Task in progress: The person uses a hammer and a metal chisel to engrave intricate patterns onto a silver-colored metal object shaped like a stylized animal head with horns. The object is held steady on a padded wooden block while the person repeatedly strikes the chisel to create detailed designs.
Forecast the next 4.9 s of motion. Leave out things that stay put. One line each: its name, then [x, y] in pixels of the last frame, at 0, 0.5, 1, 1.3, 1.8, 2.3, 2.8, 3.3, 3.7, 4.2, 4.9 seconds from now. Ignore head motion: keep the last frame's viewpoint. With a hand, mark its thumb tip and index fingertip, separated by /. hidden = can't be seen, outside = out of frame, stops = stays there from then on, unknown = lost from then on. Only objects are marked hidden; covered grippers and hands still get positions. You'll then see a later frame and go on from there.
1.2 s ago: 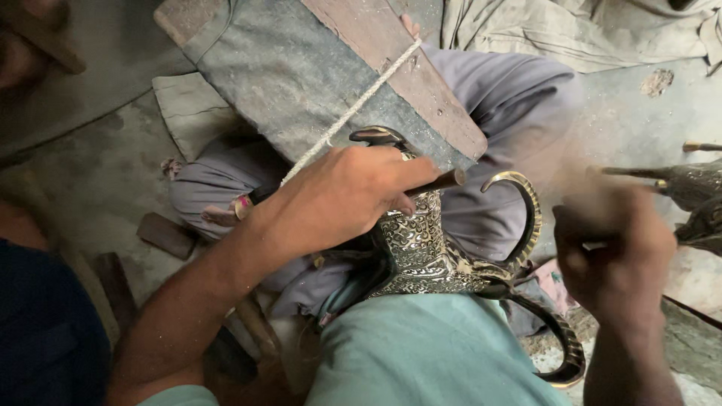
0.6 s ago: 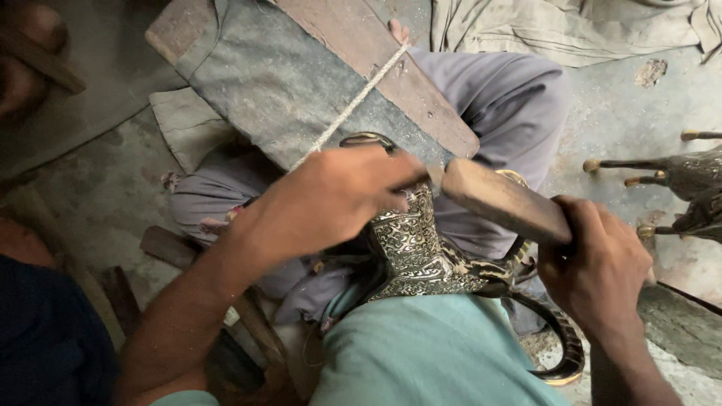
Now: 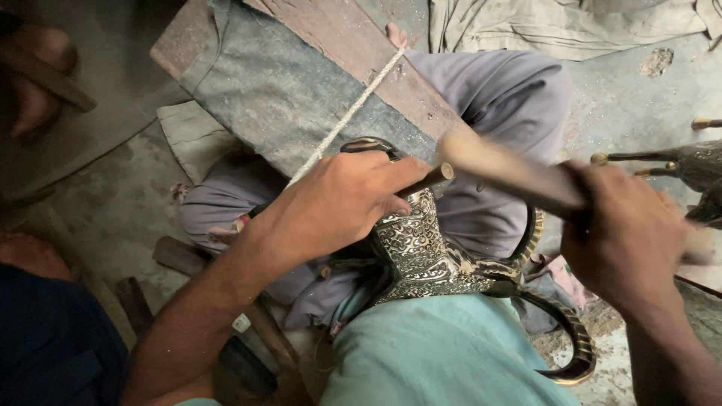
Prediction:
wooden mallet stick: [521, 178] [612, 152] [536, 184] [547, 179] [573, 199] [572, 189] [495, 183] [533, 129] [525, 147] [577, 131] [447, 74]
metal chisel: [426, 180] [422, 182] [421, 185] [423, 188] [427, 191] [427, 191] [393, 161] [388, 171] [406, 168] [309, 160] [335, 156]
left hand: [411, 208]/[428, 168] [401, 207]/[425, 174] [400, 209]/[421, 176] [403, 211]/[425, 179] [399, 205]/[424, 181] [394, 198]/[427, 182] [405, 194]/[392, 148] [402, 196]/[393, 160] [406, 192]/[409, 156] [334, 171]/[312, 136] [361, 158]/[337, 158]
right hand: [559, 211]/[563, 177] [545, 211]/[567, 181] [558, 223]/[574, 190] [557, 237]/[585, 196] [555, 246]/[584, 207] [557, 229]/[581, 195] [549, 211]/[540, 173] [592, 134]/[574, 108] [584, 174]/[579, 136] [583, 192]/[610, 138] [537, 107]/[511, 26]

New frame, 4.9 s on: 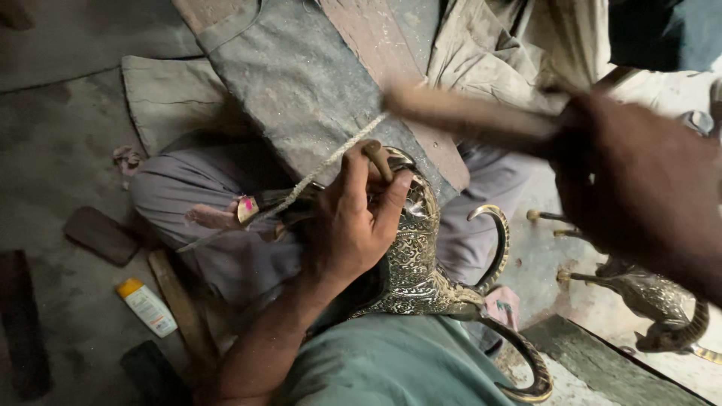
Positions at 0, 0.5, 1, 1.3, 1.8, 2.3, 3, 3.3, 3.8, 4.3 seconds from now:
wooden mallet stick: [485, 120] [480, 73] [493, 63] [490, 83] [473, 74] [463, 69] [464, 118] [470, 139] [489, 145] [472, 148]
metal chisel: [381, 165] [385, 157] [387, 155] [387, 153] [381, 149] [383, 183] [384, 184] [386, 181] [388, 188] hidden
left hand: [408, 173]/[383, 168] [408, 169]/[389, 154] [408, 172]/[390, 157] [407, 171]/[387, 138] [405, 162]/[383, 154] [411, 191]/[384, 175] [411, 191]/[392, 184] [413, 191]/[390, 188] [412, 189]/[394, 181] [412, 193]/[397, 181]
right hand: [552, 166]/[551, 98] [594, 87]/[540, 22] [605, 95]/[581, 30] [596, 110]/[559, 57] [587, 98]/[560, 22] [586, 111]/[589, 7] [601, 132]/[557, 85] [583, 139]/[564, 77] [614, 169]/[587, 121] [597, 155]/[582, 108]

